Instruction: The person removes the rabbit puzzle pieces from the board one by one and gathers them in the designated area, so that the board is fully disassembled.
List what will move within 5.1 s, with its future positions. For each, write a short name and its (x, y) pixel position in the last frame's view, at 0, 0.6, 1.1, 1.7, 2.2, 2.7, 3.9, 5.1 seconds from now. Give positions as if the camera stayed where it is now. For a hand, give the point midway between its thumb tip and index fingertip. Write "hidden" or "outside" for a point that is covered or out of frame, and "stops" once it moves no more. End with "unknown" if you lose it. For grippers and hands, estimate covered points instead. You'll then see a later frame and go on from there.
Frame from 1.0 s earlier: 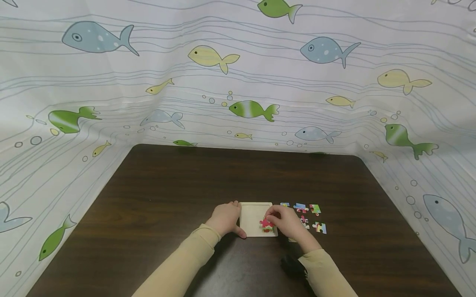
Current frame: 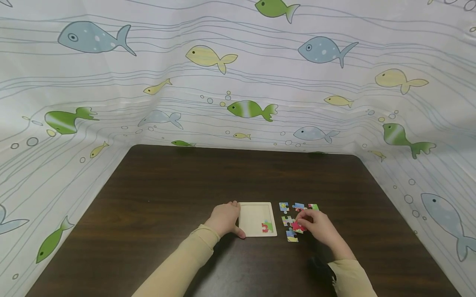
red puzzle piece: (297, 226) (307, 235) (304, 235) (305, 237) stops
right hand: (295, 223) (302, 231) (301, 232) (302, 233) (300, 229) (282, 226) (261, 226) (264, 224)

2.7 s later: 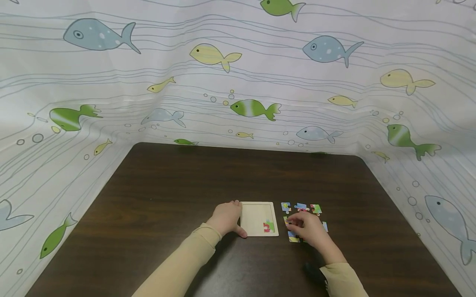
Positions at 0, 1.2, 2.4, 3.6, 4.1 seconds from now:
green and red puzzle piece: (269, 226) (269, 226) (270, 225) (298, 225) (311, 231)
right hand: (284, 226) (263, 226) (266, 223) (296, 222) (310, 226)

